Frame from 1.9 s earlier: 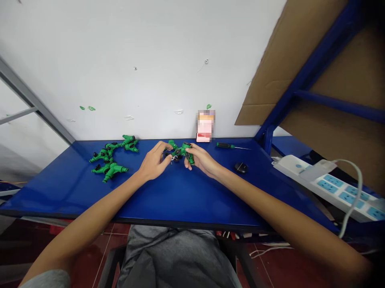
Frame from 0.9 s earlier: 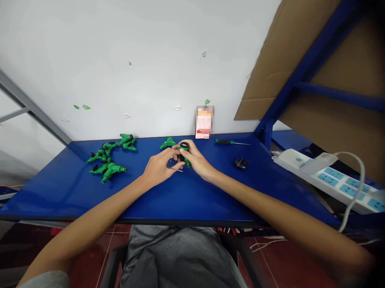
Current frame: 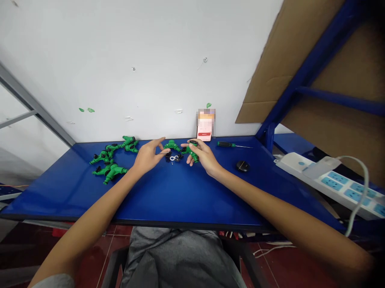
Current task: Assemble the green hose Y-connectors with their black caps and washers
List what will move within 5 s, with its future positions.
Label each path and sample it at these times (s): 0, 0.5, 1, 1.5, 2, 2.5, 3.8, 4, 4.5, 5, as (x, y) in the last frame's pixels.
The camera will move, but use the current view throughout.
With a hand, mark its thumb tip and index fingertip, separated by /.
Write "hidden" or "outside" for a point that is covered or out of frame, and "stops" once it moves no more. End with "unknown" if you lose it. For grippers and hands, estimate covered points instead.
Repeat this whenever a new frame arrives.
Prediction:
thin metal pick: (171, 155) (169, 144) (175, 152) (179, 155) stops
black threaded collar: (193, 143) (191, 143) (193, 143) (191, 145) (189, 146) (192, 148) (191, 154) (189, 154) (191, 149) (188, 150)
white washer: hidden hidden hidden hidden (189, 146) (192, 148) (191, 154) (189, 153) (191, 149) (188, 149)
left hand: (167, 150)/(165, 140) (167, 149)/(170, 150) (168, 155)/(169, 157) (171, 161)/(173, 163) (176, 155)/(170, 161) (175, 157)/(170, 163) (176, 158)/(171, 164) (178, 160)/(170, 161) (176, 158)/(170, 163) (175, 158)/(171, 161)
right hand: (188, 143)/(188, 143) (190, 142)/(186, 145) (190, 141)/(188, 144) (186, 147)/(186, 145) (186, 150)/(185, 144) (188, 152)/(186, 145) (184, 164)/(183, 150) (184, 162)/(182, 149) (187, 155)/(186, 146) (185, 157)/(183, 146)

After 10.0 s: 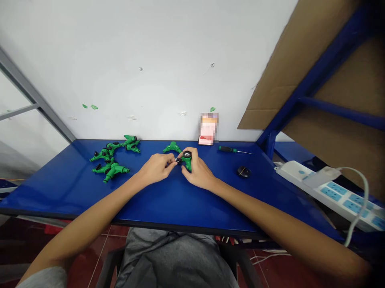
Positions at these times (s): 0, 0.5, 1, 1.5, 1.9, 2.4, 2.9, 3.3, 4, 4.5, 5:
thin metal pick: (177, 161) (177, 161) (176, 162) (176, 163) (179, 160) (177, 161) (174, 163) (165, 151) (170, 154) (173, 157) (169, 144)
black threaded collar: (187, 155) (187, 154) (187, 154) (185, 156) (188, 154) (189, 153) (192, 150) (191, 150) hidden hidden (192, 150)
left hand: (174, 164)/(173, 167) (174, 164)/(173, 166) (174, 165)/(175, 166) (179, 166)/(178, 163) (178, 161)/(175, 167) (178, 164)/(177, 164) (172, 165)/(172, 165) (165, 155)/(170, 155) (183, 169)/(186, 161) (176, 163)/(179, 157) (169, 149)/(174, 149)
right hand: (183, 167)/(182, 154) (184, 166)/(183, 153) (184, 166)/(183, 153) (183, 167)/(182, 154) (181, 165)/(184, 154) (183, 163)/(184, 153) (186, 159)/(188, 151) (185, 159)/(189, 151) (186, 153)/(183, 154) (189, 149)/(187, 151) (185, 155)/(186, 151)

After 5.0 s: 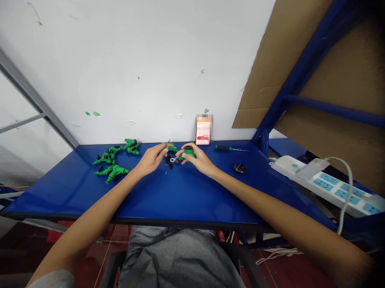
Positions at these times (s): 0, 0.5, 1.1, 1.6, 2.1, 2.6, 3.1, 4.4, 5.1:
green hose Y-connector: (187, 154) (189, 153) (186, 154) (185, 155) (184, 157) (186, 153) (181, 160) stops
thin metal pick: (167, 144) (178, 147) (176, 157) (177, 157) (177, 153) (171, 148) hidden (173, 156) (175, 156)
black threaded collar: (189, 148) (184, 151) (182, 154) (181, 154) (181, 153) (182, 151) (175, 158) stops
left hand: (167, 149)/(172, 149) (169, 152)/(172, 155) (171, 157)/(171, 163) (172, 159)/(174, 164) (175, 155)/(175, 165) (173, 152)/(174, 156) (174, 158)/(178, 155) (176, 162)/(178, 155) (179, 165)/(177, 157)
right hand: (182, 153)/(183, 150) (181, 158)/(180, 150) (182, 158)/(178, 151) (181, 158)/(177, 152) (179, 159)/(177, 152) (181, 156)/(179, 148) (178, 163)/(176, 157) (175, 165)/(179, 159) (179, 164)/(179, 158)

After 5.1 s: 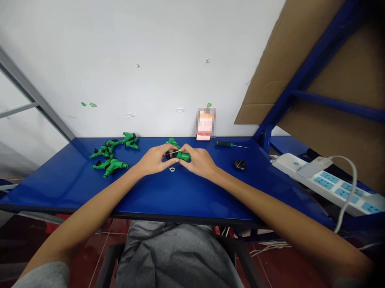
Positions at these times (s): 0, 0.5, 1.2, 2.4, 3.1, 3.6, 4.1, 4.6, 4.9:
green hose Y-connector: (184, 156) (184, 156) (186, 154) (186, 152) (187, 151) (186, 150) (189, 148) (189, 147) (189, 144)
thin metal pick: (175, 151) (173, 153) (168, 140) (176, 152) (177, 151) (176, 146) (158, 142) (156, 146) (161, 143)
black threaded collar: (174, 154) (174, 154) (167, 153) hidden hidden hidden (167, 152) (167, 152) hidden
white washer: hidden hidden (181, 153) (181, 150) (183, 149) (169, 139) (154, 152) (154, 152) (156, 155)
left hand: (179, 160)/(177, 152) (175, 159)/(178, 152) (161, 145)/(166, 149) (171, 154)/(175, 158) (175, 152)/(176, 159) (176, 149)/(174, 156) (158, 139)/(160, 143) (155, 152)/(153, 152) (167, 149)/(164, 144)
right hand: (179, 160)/(179, 153) (179, 159)/(180, 153) (178, 159)/(180, 151) (178, 155)/(182, 149) (181, 155)/(183, 149) (178, 153)/(183, 147) (182, 152)/(186, 146) (183, 151)/(186, 144) (184, 147)/(188, 141)

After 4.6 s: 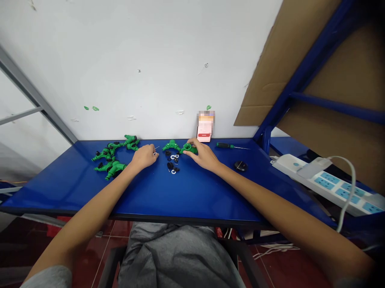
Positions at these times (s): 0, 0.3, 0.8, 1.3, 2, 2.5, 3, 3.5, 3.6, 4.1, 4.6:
thin metal pick: (156, 148) (162, 145) (169, 146) (169, 144) (167, 145) (167, 145) (165, 148) (173, 148) (172, 147) (166, 146) (168, 146)
white washer: (155, 154) (157, 157) (162, 164) stops
left hand: (156, 154)/(154, 154) (168, 151)/(165, 146) (174, 153)/(172, 150) (174, 152)/(174, 149) (177, 154)/(173, 151) (175, 151)/(172, 154) (169, 150)/(170, 149) (179, 156)/(178, 152) (176, 154)/(176, 151) (177, 155)/(174, 151) (177, 156)/(173, 154)
right hand: (183, 152)/(186, 146) (184, 149)/(188, 143) (188, 143)/(189, 143) (181, 153)/(180, 148) (179, 156)/(178, 152) (180, 154)/(179, 150) (183, 149)/(182, 148) (186, 145)/(185, 141) (184, 146)/(183, 142) (181, 153)/(186, 144) (181, 153)/(187, 144)

